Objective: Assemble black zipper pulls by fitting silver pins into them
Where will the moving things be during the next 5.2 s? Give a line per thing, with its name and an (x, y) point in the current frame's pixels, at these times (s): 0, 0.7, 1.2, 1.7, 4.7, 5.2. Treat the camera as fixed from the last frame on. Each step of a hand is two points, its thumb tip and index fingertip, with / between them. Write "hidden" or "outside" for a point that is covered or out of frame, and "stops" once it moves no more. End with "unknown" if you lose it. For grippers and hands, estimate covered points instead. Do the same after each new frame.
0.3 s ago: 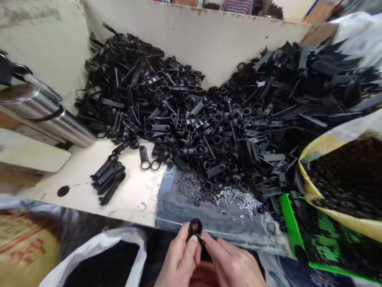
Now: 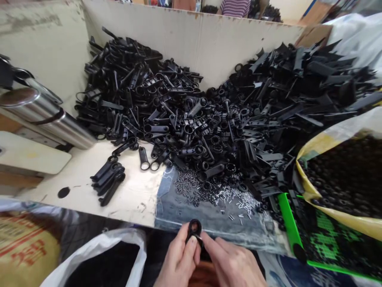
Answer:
left hand: (192, 239)/(190, 225) (196, 236)/(200, 228) (193, 238)/(191, 226) (199, 243)/(197, 224) unknown
right hand: (215, 255)/(198, 233) (220, 260)/(198, 235) (217, 254)/(199, 235) (208, 249)/(200, 244) (261, 217)/(254, 217) (271, 171)/(279, 169)

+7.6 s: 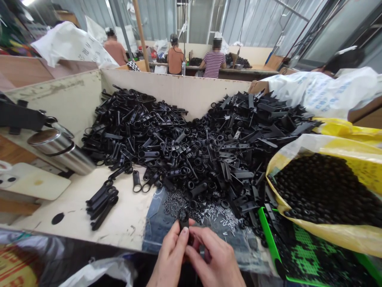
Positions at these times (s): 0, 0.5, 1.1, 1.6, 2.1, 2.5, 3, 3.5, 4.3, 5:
black zipper pull with ring end: (184, 223) (188, 255) (129, 225) (113, 218) (116, 215) stops
black zipper pull with ring end: (137, 181) (137, 181) (137, 181) (133, 177) (164, 286) (173, 253) (166, 252) (170, 250) (184, 254) (188, 249)
small black plastic ring: hidden hidden hidden hidden hidden hidden hidden (192, 222) (188, 247) hidden
left hand: (188, 226)/(191, 221) (191, 276)/(196, 269) (125, 236)/(129, 239) (105, 222)/(104, 214) (167, 247)/(183, 263) (178, 243)/(183, 235) (172, 233)/(178, 234) (171, 246)/(181, 233) (188, 269)/(197, 257) (178, 265)/(185, 236)
right hand: (191, 242)/(186, 230) (180, 249)/(177, 246) (160, 225)/(158, 209) (131, 190)/(134, 188) outside (206, 223)/(203, 228) (196, 211)/(194, 212) (194, 218)/(187, 216) (194, 242)/(186, 241) (189, 242)/(186, 227)

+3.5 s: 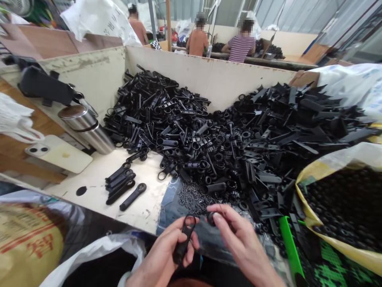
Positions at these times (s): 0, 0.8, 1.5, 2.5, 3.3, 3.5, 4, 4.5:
black zipper pull with ring end: (184, 239) (199, 246) (202, 241) (188, 263) (167, 216) (168, 219) (181, 227) (186, 229)
small black plastic ring: (212, 218) (205, 241) hidden hidden hidden hidden hidden hidden
left hand: (188, 236)/(197, 225) (205, 263)/(213, 252) (192, 254)/(201, 228) (199, 252)/(200, 243) (171, 216)/(172, 222) (181, 216)/(176, 226) (201, 222)/(197, 233) (204, 226)/(200, 235)
right hand: (214, 214)/(206, 210) (211, 237)/(205, 235) (206, 236)/(201, 220) (199, 245)/(190, 235) (226, 234)/(221, 238) (224, 224)/(218, 229) (219, 224)/(212, 225) (205, 228)/(198, 234)

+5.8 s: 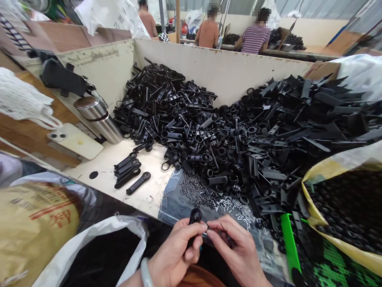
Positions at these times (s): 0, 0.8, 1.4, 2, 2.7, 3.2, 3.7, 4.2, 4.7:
black zipper pull with ring end: (195, 220) (196, 231) (194, 224) (187, 222) (191, 223) (189, 222) (190, 222) (189, 223) (192, 224)
thin metal needle tool: hidden hidden (206, 229) (200, 229) (195, 228) (193, 229) (193, 230) (193, 232) (194, 228)
left hand: (209, 225)/(198, 226) (197, 250)/(200, 233) (195, 234)/(199, 234) (193, 221)/(194, 225) (196, 223)/(196, 224) (195, 220)/(196, 225) (191, 220)/(193, 222) (191, 222)/(192, 223) (196, 230)/(196, 219)
right hand: (210, 230)/(207, 228) (205, 226)/(200, 222) (203, 226)/(199, 238) (211, 240)/(196, 225) (204, 239)/(194, 239) (208, 249)/(197, 239) (201, 252)/(195, 240) (207, 250)/(195, 234) (206, 246)/(199, 239)

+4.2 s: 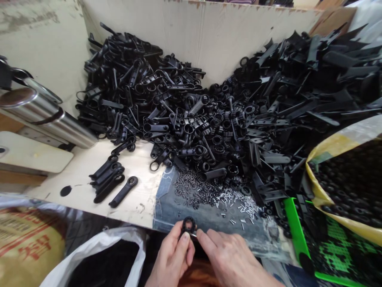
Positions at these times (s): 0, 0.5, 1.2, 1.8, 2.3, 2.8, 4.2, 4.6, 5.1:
black zipper pull with ring end: (187, 230) (190, 229) (185, 211) (201, 216) (190, 203) (195, 206) (207, 241) (208, 246) (147, 209)
thin metal needle tool: (193, 235) (195, 232) hidden hidden (236, 220) hidden (236, 240) hidden hidden
left hand: (189, 230)/(192, 226) (197, 237)/(195, 223) (201, 216)/(194, 200) (200, 214)/(209, 197) (200, 211)/(188, 187) (204, 212)/(201, 194) (206, 258)/(210, 237) (214, 271)/(213, 240) (151, 216)/(158, 202)
right hand: (210, 252)/(196, 237) (210, 250)/(201, 244) (277, 149)/(269, 146) (272, 145)/(276, 145) (217, 215)/(211, 215) (213, 218)/(209, 221) (211, 251)/(211, 248) (207, 250)/(208, 254) (157, 229)/(160, 203)

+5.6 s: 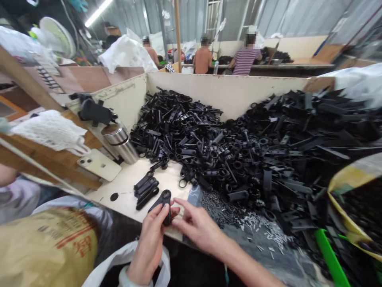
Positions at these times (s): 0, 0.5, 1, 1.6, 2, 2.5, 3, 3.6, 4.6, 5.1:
black zipper pull with ring end: (162, 205) (163, 206) (163, 200) (163, 191) stops
black zipper pull with ring end: (186, 179) (204, 198) (235, 231) (234, 258) (217, 242) (229, 263) (228, 265) (231, 259) (217, 255) (219, 258)
small black plastic ring: hidden hidden hidden hidden hidden (243, 245) (238, 253) hidden hidden hidden
left hand: (174, 203)/(174, 201) (163, 201)/(164, 199) unknown
right hand: (174, 220)/(170, 201) (183, 181)/(182, 185) (241, 230)/(233, 222) (245, 235)/(236, 228) (271, 198)/(264, 198) (251, 255)/(246, 241) (247, 261)/(233, 241) (250, 269)/(235, 243) (228, 239)/(219, 235) (227, 256)/(216, 240)

